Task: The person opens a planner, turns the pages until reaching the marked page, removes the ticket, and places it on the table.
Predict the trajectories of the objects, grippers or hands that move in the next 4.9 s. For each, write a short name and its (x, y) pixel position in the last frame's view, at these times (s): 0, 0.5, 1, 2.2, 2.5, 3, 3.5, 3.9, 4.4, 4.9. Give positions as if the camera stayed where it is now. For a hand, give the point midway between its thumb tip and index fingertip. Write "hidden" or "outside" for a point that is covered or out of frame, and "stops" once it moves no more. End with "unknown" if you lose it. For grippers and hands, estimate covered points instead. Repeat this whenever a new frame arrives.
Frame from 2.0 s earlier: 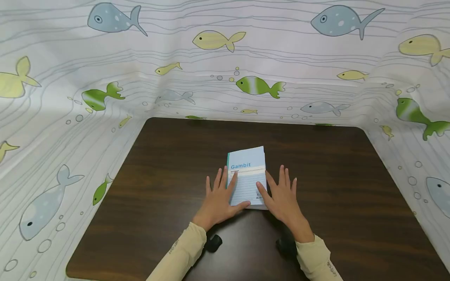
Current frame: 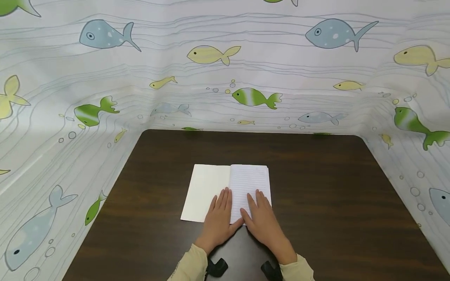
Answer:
left hand: (234, 206) (228, 208) (224, 209) (242, 212) (243, 212) (240, 212) (231, 207) (231, 208) (228, 207) (221, 208)
right hand: (242, 204) (233, 203) (241, 201) (246, 203) (246, 203) (242, 205) (240, 203) (238, 205) (240, 203) (243, 203)

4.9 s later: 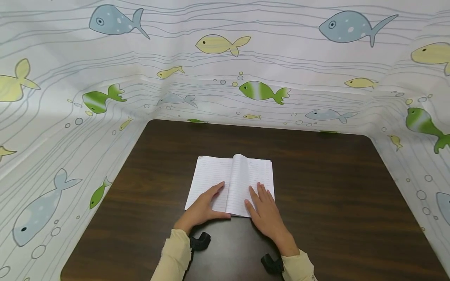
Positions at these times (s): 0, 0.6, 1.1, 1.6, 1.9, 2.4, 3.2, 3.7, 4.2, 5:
left hand: (223, 201) (216, 193) (201, 180) (237, 203) (239, 205) (240, 204) (231, 201) (227, 200) (205, 181) (198, 182)
right hand: (245, 197) (251, 193) (250, 195) (255, 197) (254, 196) (251, 195) (241, 195) (250, 194) stops

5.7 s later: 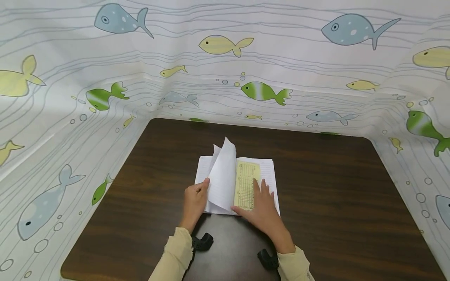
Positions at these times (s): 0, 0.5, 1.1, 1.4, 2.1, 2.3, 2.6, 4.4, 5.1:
light blue Gambit notebook: (234, 183) (235, 184) (236, 182) (235, 183) (234, 183) (234, 183) (234, 183) (236, 184) (249, 181)
yellow paper ticket: (247, 185) (247, 185) (247, 185) (247, 185) (248, 189) (249, 189) (249, 194) (307, 183) (307, 183)
left hand: (203, 191) (201, 181) (200, 180) (235, 196) (240, 206) (240, 208) (238, 206) (199, 187) (230, 193)
right hand: (240, 195) (241, 196) (233, 202) (242, 193) (261, 188) (261, 188) (262, 188) (250, 206) (251, 202)

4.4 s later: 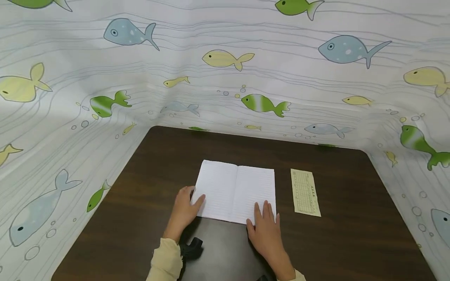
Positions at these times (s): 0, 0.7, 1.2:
light blue Gambit notebook: (235, 192) (248, 189) (250, 193)
left hand: (198, 194) (229, 201) (236, 216)
right hand: (249, 214) (250, 211) (259, 210)

